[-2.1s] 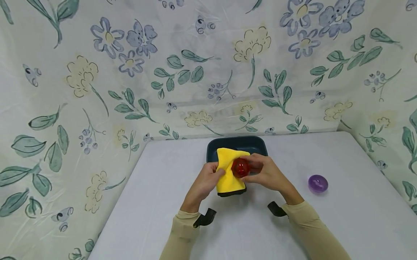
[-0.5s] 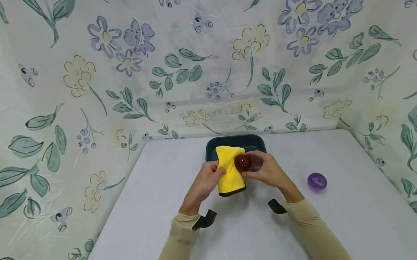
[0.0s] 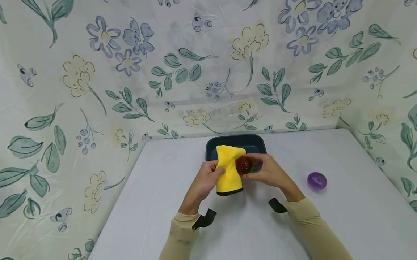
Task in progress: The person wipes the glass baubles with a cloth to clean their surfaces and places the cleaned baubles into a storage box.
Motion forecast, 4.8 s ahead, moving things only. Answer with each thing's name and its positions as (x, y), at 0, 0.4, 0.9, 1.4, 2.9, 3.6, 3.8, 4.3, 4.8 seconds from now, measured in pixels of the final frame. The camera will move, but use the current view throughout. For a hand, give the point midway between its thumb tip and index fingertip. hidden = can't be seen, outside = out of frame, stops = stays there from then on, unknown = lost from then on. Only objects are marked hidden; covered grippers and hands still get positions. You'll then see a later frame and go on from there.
yellow cloth with black trim: (229, 170) (227, 169) (227, 170) (227, 172) (237, 191) stops
red glass bauble: (244, 165) (243, 167) (240, 167) (239, 166) (246, 142) (246, 144) (246, 145) (246, 148) (245, 149)
left hand: (216, 166) (215, 165) (214, 166) (215, 167) (220, 180) stops
right hand: (231, 166) (232, 168) (230, 168) (229, 166) (236, 141) (236, 144) (236, 145) (235, 147) (236, 148)

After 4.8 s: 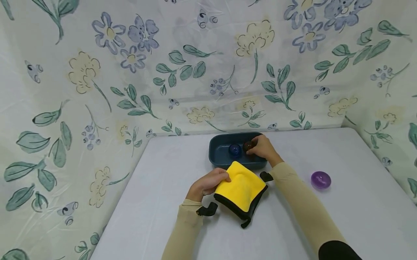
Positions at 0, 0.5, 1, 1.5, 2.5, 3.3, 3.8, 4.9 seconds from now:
yellow cloth with black trim: (240, 189) (241, 190) (240, 189) (241, 189) (242, 189) (241, 189) (240, 188) (234, 170)
purple glass bauble: (321, 181) (321, 181) (321, 181) (321, 181) (320, 180) (311, 180) (292, 171) (248, 159)
left hand: (223, 179) (223, 179) (222, 179) (223, 179) (223, 179) (223, 179) (222, 178) (219, 163)
right hand: (239, 146) (240, 147) (242, 139) (279, 142) (307, 178) (299, 179) (281, 170) (238, 158)

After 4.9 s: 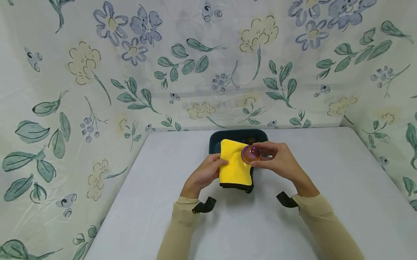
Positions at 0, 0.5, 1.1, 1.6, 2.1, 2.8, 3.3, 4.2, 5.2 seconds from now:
yellow cloth with black trim: (235, 165) (233, 160) (232, 157) (234, 155) (235, 154) (233, 160) stops
right hand: (240, 154) (236, 154) (234, 154) (236, 154) (233, 158) stops

